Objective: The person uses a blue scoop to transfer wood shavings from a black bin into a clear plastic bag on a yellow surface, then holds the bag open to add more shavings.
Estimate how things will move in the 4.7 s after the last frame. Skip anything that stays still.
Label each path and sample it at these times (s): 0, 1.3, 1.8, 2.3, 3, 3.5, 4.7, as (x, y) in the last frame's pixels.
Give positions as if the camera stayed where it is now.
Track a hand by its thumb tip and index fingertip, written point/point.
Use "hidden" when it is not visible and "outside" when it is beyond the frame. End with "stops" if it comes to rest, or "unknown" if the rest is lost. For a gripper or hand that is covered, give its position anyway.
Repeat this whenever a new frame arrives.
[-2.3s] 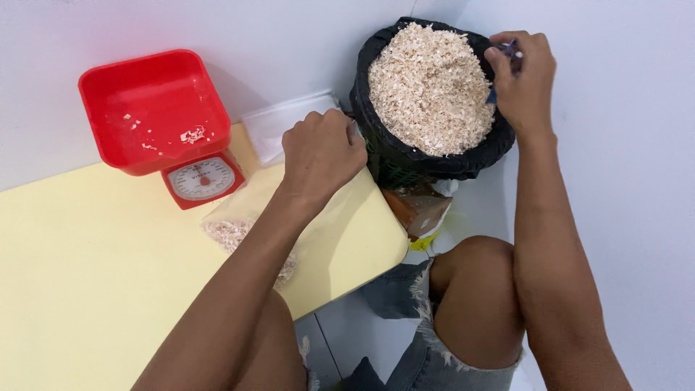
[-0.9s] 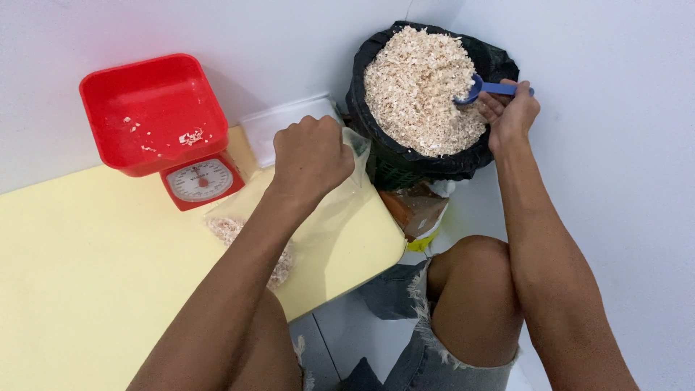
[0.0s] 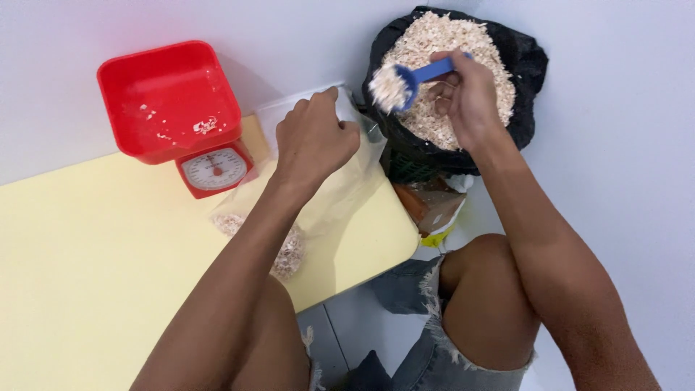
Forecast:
blue plastic scoop: (414, 78) (481, 63) (528, 63) (497, 85) (508, 59) (389, 75) (342, 119)
clear plastic bag with shavings: (306, 206) (308, 208) (312, 208) (310, 208) (308, 206) (308, 192) (299, 195)
left hand: (334, 132)/(331, 126) (337, 123)/(327, 129) (331, 130)/(328, 126) (335, 135)/(332, 104) (337, 133)/(334, 131) (340, 107)/(340, 88) (314, 108)/(310, 105)
right hand: (459, 50)/(432, 60) (534, 47)/(508, 51) (564, 42)/(544, 50) (527, 79)/(514, 82) (558, 61)/(538, 58) (428, 47)/(410, 55) (348, 99)/(354, 120)

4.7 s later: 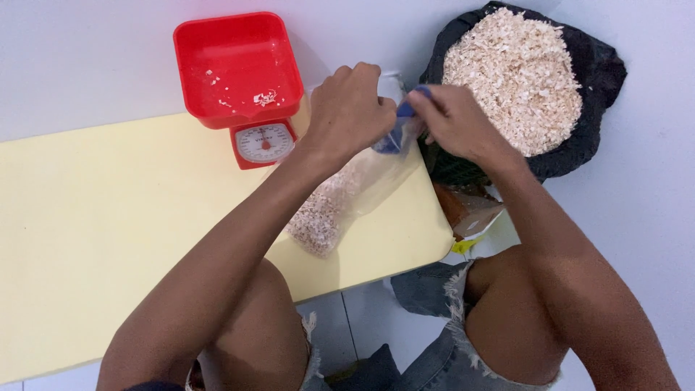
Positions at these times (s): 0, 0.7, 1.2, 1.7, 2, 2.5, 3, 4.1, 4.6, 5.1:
blue plastic scoop: (400, 116) (432, 96) (430, 108) (527, 97) (596, 67) (562, 90) (573, 78) (422, 95) (427, 96) (542, 61)
clear plastic bag with shavings: (344, 187) (368, 177) (371, 173) (368, 196) (368, 195) (340, 167) (366, 177) (361, 176) (357, 173) (358, 167)
left hand: (375, 102)/(370, 98) (380, 84)/(388, 72) (393, 80)/(393, 72) (415, 116)/(416, 101) (416, 119)/(417, 100) (429, 123)/(426, 71) (429, 116)/(416, 66) (415, 104)/(400, 91) (396, 104)/(391, 79) (392, 107)/(387, 81)
right hand: (410, 97)/(411, 119) (478, 62)/(446, 75) (453, 79)/(436, 93) (577, 56)/(552, 77) (646, 46)/(616, 55) (614, 77)/(584, 81) (637, 90)/(608, 83) (425, 81)/(411, 95) (435, 75)/(420, 92) (614, 24)/(577, 38)

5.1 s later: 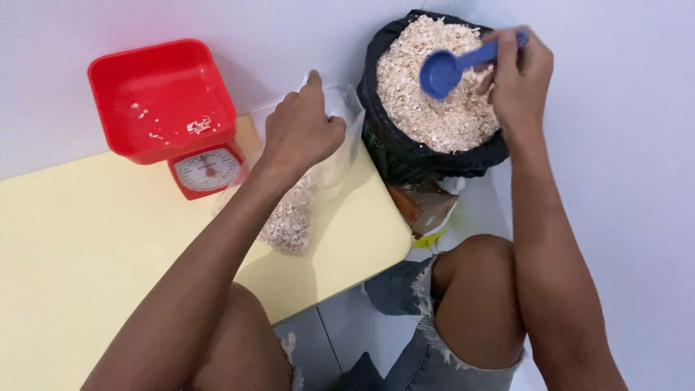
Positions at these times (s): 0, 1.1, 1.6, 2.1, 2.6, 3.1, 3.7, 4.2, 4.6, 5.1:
blue plastic scoop: (456, 66) (482, 94) (480, 88) (494, 80) (465, 64) (363, 112) (360, 107) (480, 72) (512, 72) (489, 89)
clear plastic bag with shavings: (304, 185) (286, 183) (313, 198) (315, 202) (315, 202) (313, 197) (308, 191) (314, 184) stops
left hand: (327, 123)/(319, 98) (369, 136)/(353, 92) (367, 146)/(352, 115) (349, 134)/(355, 110) (348, 138)/(349, 110) (349, 127)/(340, 97) (343, 118)/(331, 81) (345, 123)/(330, 72) (345, 131)/(334, 81) (346, 129)/(336, 80)
right hand: (508, 30)/(481, 44) (519, 84)/(499, 88) (510, 82)/(500, 81) (534, 86)/(522, 81) (511, 66)/(492, 60) (363, 95)/(355, 111) (360, 93)/(351, 106) (537, 51)/(510, 57) (539, 61)/(523, 63) (528, 84)/(514, 81)

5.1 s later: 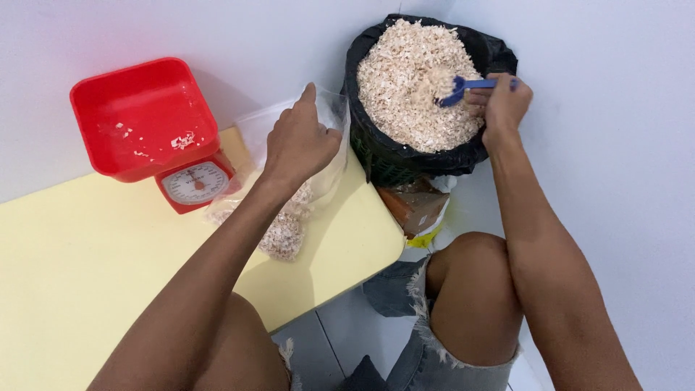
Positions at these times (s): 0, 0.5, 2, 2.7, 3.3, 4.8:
blue plastic scoop: (464, 87) (475, 70) (307, 96) (168, 145) (203, 145) (172, 123)
clear plastic bag with shavings: (298, 192) (297, 193) (291, 174) (221, 180) (252, 174) (203, 177)
left hand: (322, 134)/(311, 87) (325, 132)/(311, 84) (285, 119)/(249, 42) (137, 202)/(71, 109) (181, 268)/(163, 244) (35, 183)/(54, 174)
right hand: (501, 79)/(487, 77) (519, 75)/(504, 70) (307, 57)/(310, 87) (157, 44)/(169, 91) (201, 66)/(208, 101) (192, 61)/(201, 89)

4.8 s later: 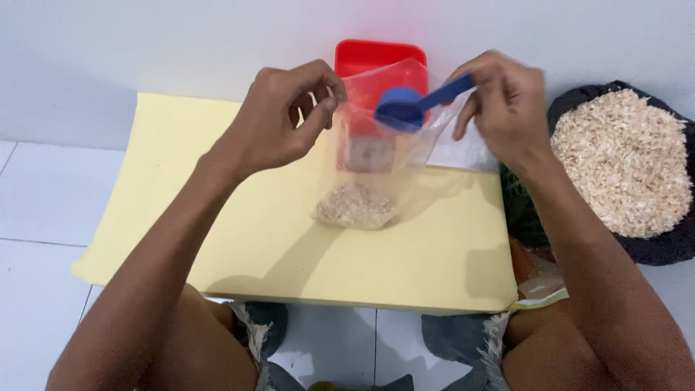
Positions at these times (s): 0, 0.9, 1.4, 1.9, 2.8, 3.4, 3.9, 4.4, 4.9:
blue plastic scoop: (417, 104) (426, 89) (423, 93) (438, 71) (674, 158) (692, 93) (648, 128) (684, 153) (689, 161)
clear plastic bag with shavings: (369, 152) (381, 144) (376, 143) (375, 144) (353, 141) stops
left hand: (317, 106)/(333, 106) (339, 97)/(344, 102) (333, 94)/(342, 98) (343, 92)/(343, 98) (557, 219)/(586, 203) (541, 236)/(573, 170) (539, 237)/(575, 173) (538, 235)/(578, 173) (533, 232)/(574, 171)
right hand: (478, 65)/(449, 87) (478, 58)/(452, 73) (480, 44)/(452, 69) (529, 24)/(478, 38) outside (685, 111)/(680, 94) (669, 146)/(642, 134) (682, 156)/(673, 155) outside

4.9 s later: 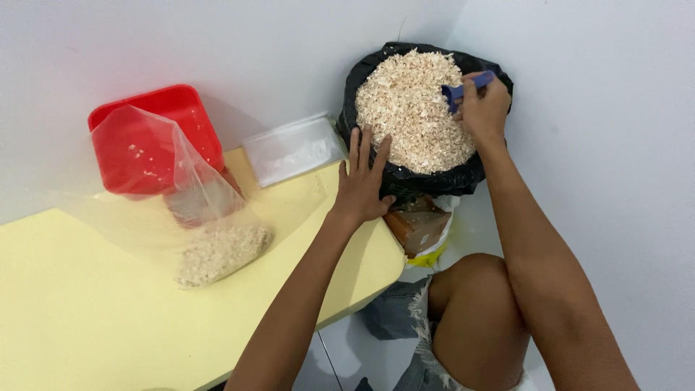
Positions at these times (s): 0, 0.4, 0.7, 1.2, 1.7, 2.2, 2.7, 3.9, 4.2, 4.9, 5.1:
blue plastic scoop: (460, 91) (464, 85) (473, 86) (453, 80) (421, 95) (466, 91) (464, 98) (461, 90) (458, 89) (439, 67) (394, 68)
left hand: (392, 198)/(389, 135) (391, 198)/(390, 135) (391, 199)/(391, 136) (392, 200)/(391, 139) (393, 200)/(390, 139) (393, 200)/(391, 138) (386, 199)/(388, 135) (421, 186)/(402, 162) (412, 186)/(398, 156) (366, 170)/(370, 145) (235, 154)/(232, 116)
right hand: (468, 84)/(460, 82) (495, 84)/(490, 85) (494, 75)/(491, 73) (465, 63)/(458, 66) (427, 76)/(421, 80) (474, 83)/(465, 82) (477, 90)/(472, 89) (489, 86)/(483, 85) (488, 85)/(483, 85) (472, 64)/(468, 65) (426, 61)/(419, 59)

